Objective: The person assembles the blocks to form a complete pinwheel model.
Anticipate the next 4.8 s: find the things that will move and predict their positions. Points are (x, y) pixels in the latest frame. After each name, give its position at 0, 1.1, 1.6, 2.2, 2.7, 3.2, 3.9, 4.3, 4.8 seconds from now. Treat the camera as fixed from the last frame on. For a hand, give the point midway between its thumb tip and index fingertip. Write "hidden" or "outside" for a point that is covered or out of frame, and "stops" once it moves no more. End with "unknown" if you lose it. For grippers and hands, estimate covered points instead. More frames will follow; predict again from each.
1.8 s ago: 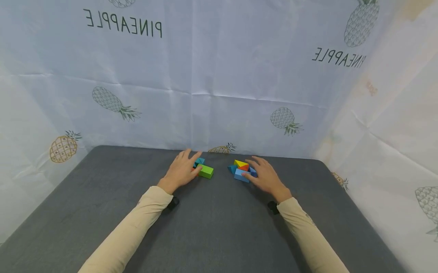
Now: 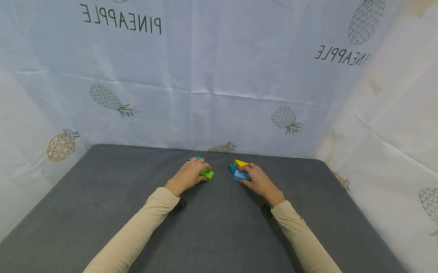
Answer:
green rectangular block: (207, 175) (209, 182) (211, 189) (214, 196) (216, 200) stops
light blue rectangular block: (242, 177) (240, 184) (237, 190) (235, 200) (232, 208) (230, 211) (229, 215) (228, 218) (227, 219)
left hand: (208, 176) (211, 185) (214, 193) (216, 199) (218, 204) stops
right hand: (240, 179) (238, 186) (235, 193) (232, 202) (228, 210) (226, 214) (226, 216) (225, 218) (228, 223)

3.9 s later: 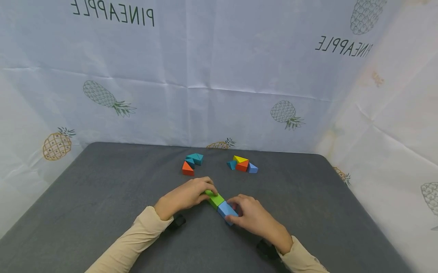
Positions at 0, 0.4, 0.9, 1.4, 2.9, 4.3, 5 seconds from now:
light blue rectangular block: (228, 213) (227, 215) (226, 216) (224, 217) (220, 220) stops
left hand: (213, 200) (214, 201) (216, 202) (218, 204) (220, 206) (220, 213) (221, 212)
right hand: (225, 214) (224, 216) (226, 220) (224, 220) (224, 218) (234, 195) (235, 183)

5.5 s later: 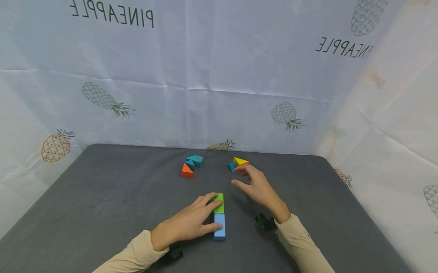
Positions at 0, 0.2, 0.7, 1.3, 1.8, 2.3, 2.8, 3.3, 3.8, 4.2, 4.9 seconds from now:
periwinkle blue triangular block: (253, 170) (253, 170) (253, 170) (253, 171) (254, 173) (252, 175) (250, 177) (244, 177) (237, 181) (231, 184) (226, 187)
right hand: (234, 178) (236, 176) (240, 170) (248, 171) (250, 173) (250, 177) (247, 178) (242, 178) (233, 182) (228, 186) (223, 188)

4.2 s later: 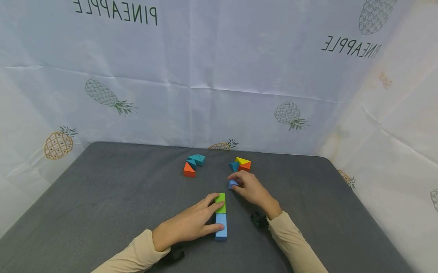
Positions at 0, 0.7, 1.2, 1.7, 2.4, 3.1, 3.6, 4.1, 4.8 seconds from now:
periwinkle blue triangular block: (233, 184) (228, 187) (227, 188) (223, 188) (220, 190) stops
right hand: (230, 186) (225, 188) (224, 186) (221, 188) (219, 190) (217, 191) (219, 189) (225, 185) (232, 180)

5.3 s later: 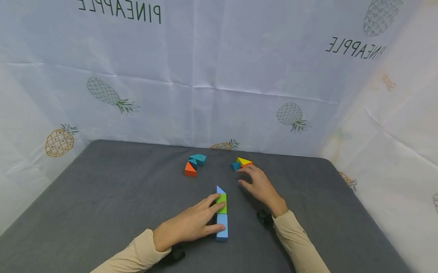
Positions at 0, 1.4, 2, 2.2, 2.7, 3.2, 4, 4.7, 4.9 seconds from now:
orange-red triangular block: (247, 165) (245, 169) (245, 170) (246, 171) (245, 174) (243, 176) (235, 181) (232, 183) (232, 183)
right hand: (238, 179) (245, 173) (246, 173) (246, 174) (243, 176) (241, 179) (233, 183) (230, 186) (229, 186)

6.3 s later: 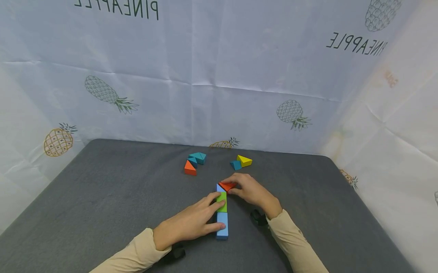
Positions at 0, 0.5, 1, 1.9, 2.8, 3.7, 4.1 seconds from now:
right hand: (224, 190) (221, 191) (221, 192) (222, 190) (227, 182) (232, 173) (233, 169)

